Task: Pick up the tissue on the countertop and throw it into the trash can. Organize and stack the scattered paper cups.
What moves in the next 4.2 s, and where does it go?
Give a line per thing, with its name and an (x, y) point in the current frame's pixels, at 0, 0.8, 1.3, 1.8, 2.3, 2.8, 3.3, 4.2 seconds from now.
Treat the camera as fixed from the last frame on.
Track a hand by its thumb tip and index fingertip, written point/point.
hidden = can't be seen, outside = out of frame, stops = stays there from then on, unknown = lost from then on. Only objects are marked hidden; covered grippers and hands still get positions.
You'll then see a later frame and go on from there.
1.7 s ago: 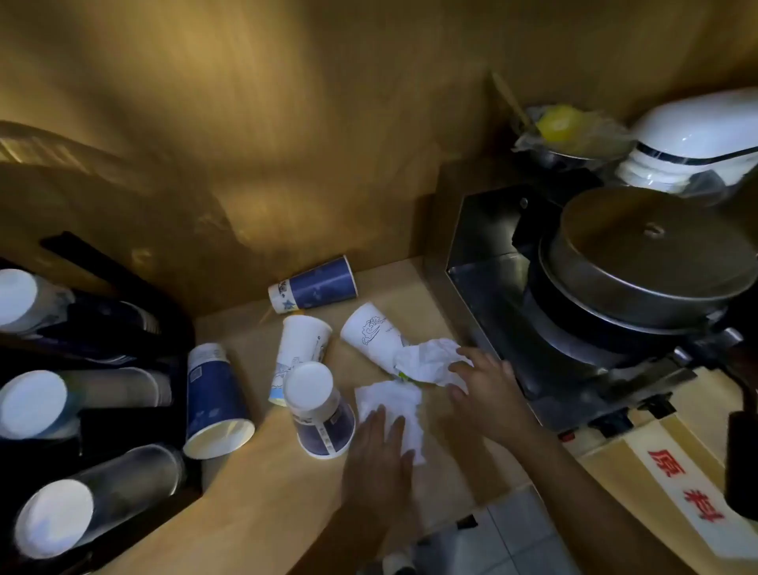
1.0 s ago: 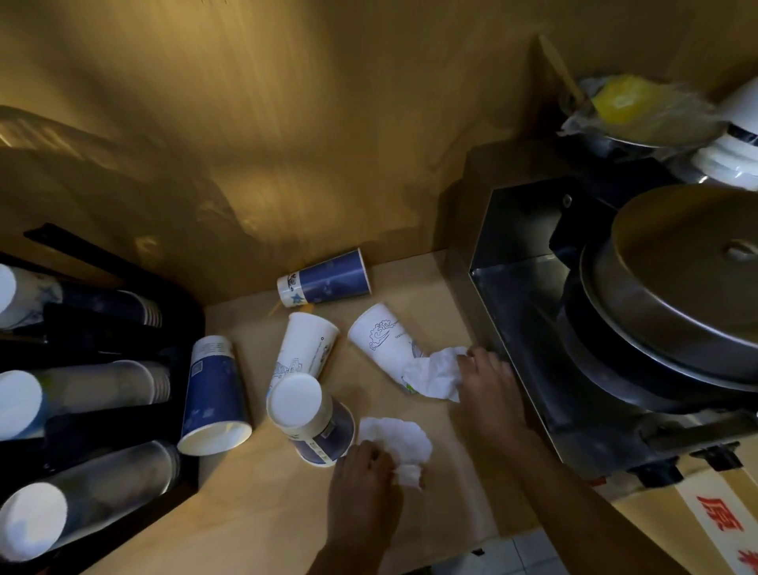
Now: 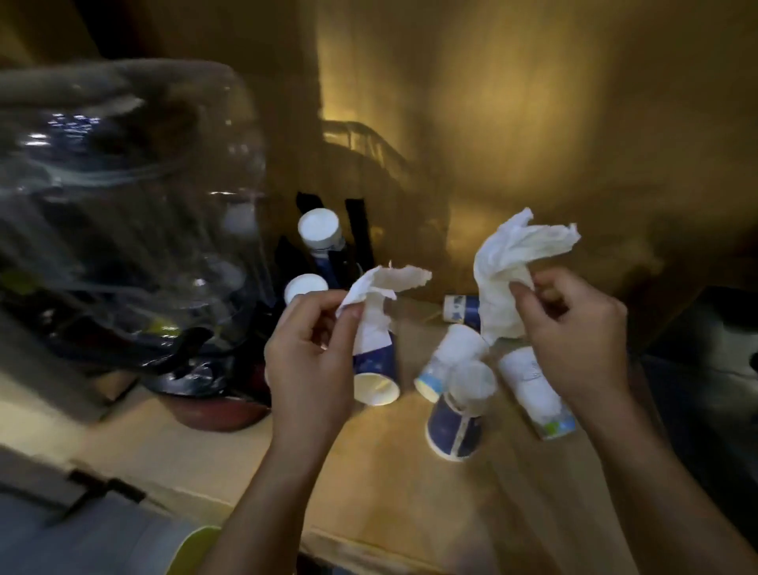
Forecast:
white tissue: (377, 299) outside outside outside outside outside hidden hidden
crumpled white tissue: (509, 267) outside (139, 551) outside outside outside hidden hidden
left hand: (355, 302)/(364, 301) outside outside outside outside (71, 518)/(69, 495) (149, 376)/(165, 337) (485, 251)/(476, 239)
right hand: (514, 284)/(518, 294) outside (156, 559)/(164, 565) outside outside/(218, 569) (98, 503)/(105, 468) (197, 365)/(208, 313) (564, 263)/(560, 235)

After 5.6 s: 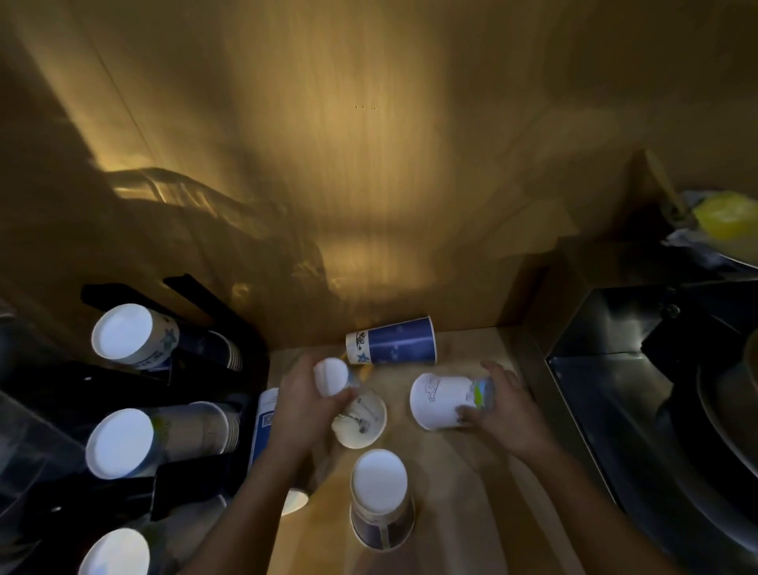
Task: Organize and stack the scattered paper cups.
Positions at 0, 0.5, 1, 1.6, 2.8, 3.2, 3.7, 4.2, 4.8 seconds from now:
white printed paper cup: (351, 407) (403, 417) (405, 415) (400, 444) hidden hidden hidden hidden hidden
white printed paper cup: (449, 401) (458, 369) (451, 336) (403, 392) (420, 391) stops
blue paper cup: (270, 439) (270, 439) (270, 439) (270, 439) (270, 439) (281, 447) (309, 413) (328, 401) (332, 426)
blue paper cup: (392, 343) (392, 343) (392, 343) (392, 343) (373, 339) (402, 343) (370, 315) (370, 282) (314, 349)
left hand: (357, 387)/(332, 358) (379, 443)/(351, 391) (423, 426)/(409, 375) (374, 422)/(378, 403) (330, 391)/(311, 381) (317, 454)/(285, 445) (320, 388)/(288, 383) (350, 420)/(317, 374) (344, 411)/(322, 377)
right hand: (455, 409)/(481, 361) (459, 364)/(485, 325) (452, 333)/(479, 287) (401, 386)/(413, 331) (376, 338)/(375, 311) (352, 353)/(339, 340) (347, 329)/(339, 287) (361, 291)/(374, 241) (328, 363)/(329, 314)

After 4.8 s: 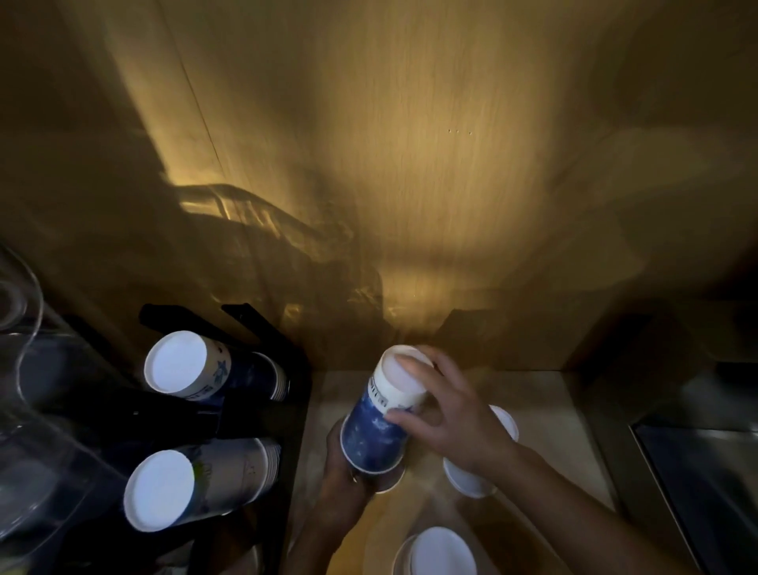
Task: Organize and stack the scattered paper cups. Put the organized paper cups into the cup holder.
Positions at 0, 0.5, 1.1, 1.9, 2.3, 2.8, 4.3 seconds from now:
blue paper cup: (385, 411) (392, 455) (388, 496) stops
stack of nested blue paper cups: (436, 554) (436, 554) (436, 554) outside outside (394, 525) outside
white printed paper cup: hidden hidden hidden (422, 532) (419, 544) (405, 559) (388, 552)
left hand: (394, 460)/(371, 417) (387, 428)/(384, 407) (337, 439)/(342, 457) outside/(409, 554) outside/(403, 525) outside/(375, 495) outside/(353, 557)
right hand: (388, 415)/(391, 356) (384, 458)/(386, 419) (435, 475)/(432, 454) outside/(438, 538) outside/(423, 547) (423, 569)/(411, 565) (426, 542)/(379, 506)

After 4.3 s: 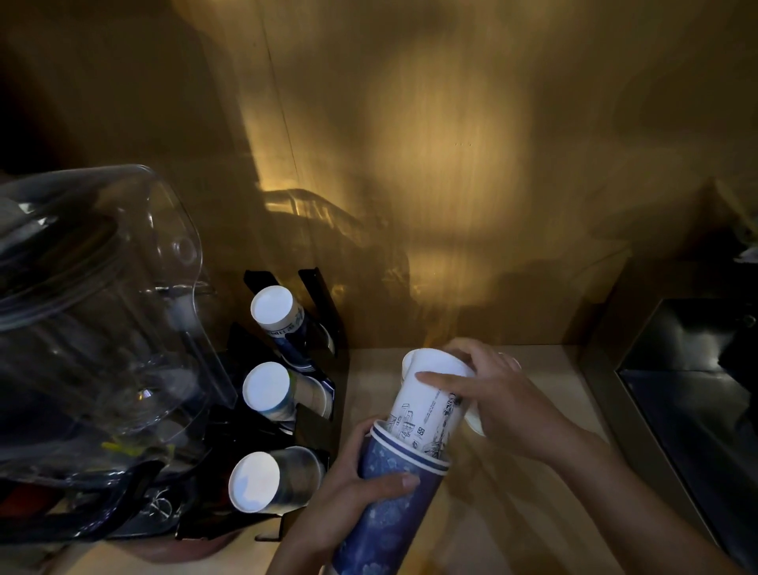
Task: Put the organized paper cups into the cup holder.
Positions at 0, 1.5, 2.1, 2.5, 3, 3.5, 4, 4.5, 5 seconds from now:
stack of nested blue paper cups: (386, 504) (386, 497) (420, 496) (427, 505) (423, 514) (420, 517) (399, 525) (390, 494) (399, 333)
white printed paper cup: (428, 405) (494, 383) stops
left hand: (418, 489)/(402, 422) (405, 505)/(379, 437) (452, 470)/(409, 421) (455, 467)/(427, 436) (447, 479)/(431, 442) (443, 484)/(412, 411) (424, 476)/(388, 419) (350, 405)/(404, 439) (329, 342)/(356, 330)
right hand: (452, 412)/(420, 381) (481, 369)/(537, 332) (433, 442)/(429, 445) (432, 426)/(433, 442) (425, 426)/(432, 448) (444, 394)/(452, 415) (418, 441)/(416, 460) (407, 479)/(382, 403) (384, 406)/(397, 335)

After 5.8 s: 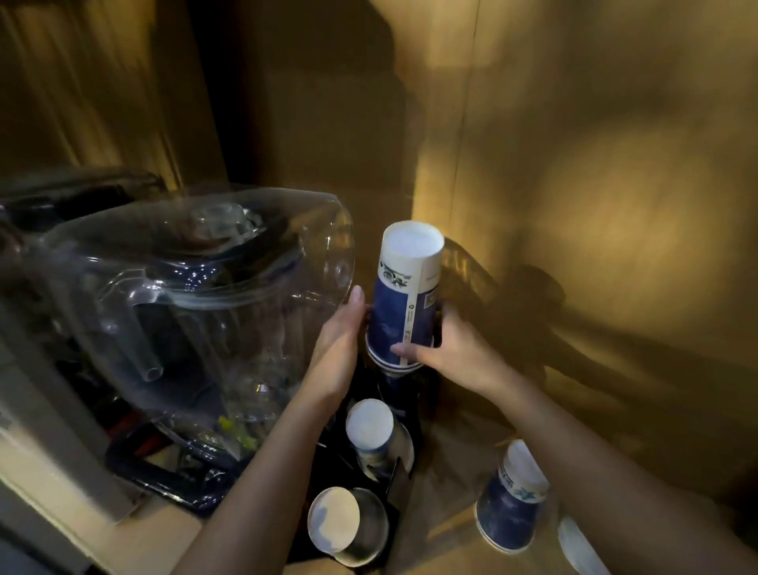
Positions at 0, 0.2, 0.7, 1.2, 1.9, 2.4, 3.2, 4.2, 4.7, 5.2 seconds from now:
stack of nested blue paper cups: (404, 298) (397, 337) (395, 348) (393, 357) stops
white printed paper cup: (580, 549) (580, 549) (580, 549) (580, 549) (625, 539) (640, 528) (562, 390) (370, 429) (379, 432) (374, 436)
left hand: (368, 289)/(396, 308) (375, 306)/(384, 309) (395, 345)/(385, 327) (532, 393)/(512, 348) outside/(612, 516) (652, 560)/(624, 507) (564, 429)/(530, 343) (378, 441)/(372, 400) (374, 429)/(373, 401) (511, 474)/(487, 402)
right hand: (390, 347)/(418, 299) (385, 357)/(414, 304) (403, 353)/(410, 323) (539, 388)/(539, 379) (614, 550)/(631, 496) (616, 511)/(639, 469) (544, 414)/(585, 329) (377, 436)/(371, 405) (402, 411)/(398, 388) (502, 429)/(513, 393)

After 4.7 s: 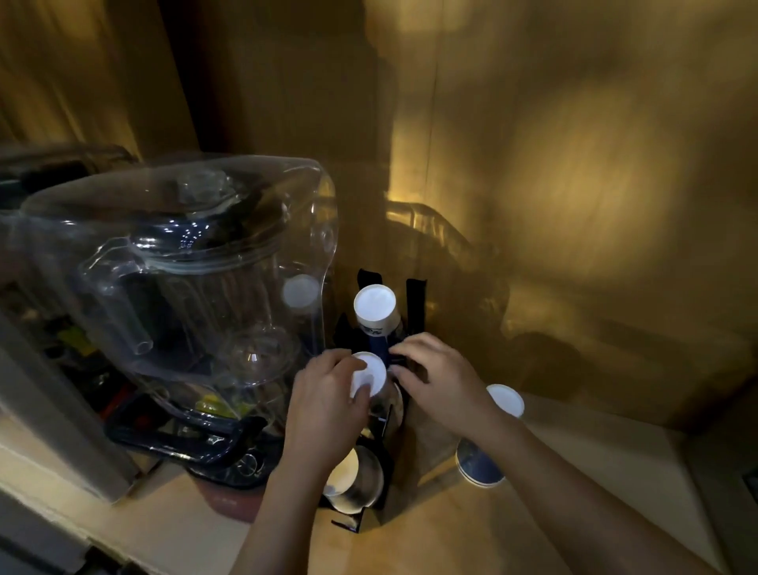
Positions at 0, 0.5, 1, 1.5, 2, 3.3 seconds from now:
blue paper cup: (489, 439) (489, 439) (493, 433) (505, 415) (498, 287) (375, 307)
left hand: (367, 381)/(364, 357) (492, 412)/(467, 352) (512, 460)/(484, 416) (526, 443)/(488, 400) (513, 328)/(464, 275) (384, 328)/(381, 291)
right hand: (392, 362)/(386, 343) (482, 374)/(491, 343) (487, 434)/(498, 396) (505, 411)/(528, 379) (504, 288)/(533, 238) (370, 321)/(380, 287)

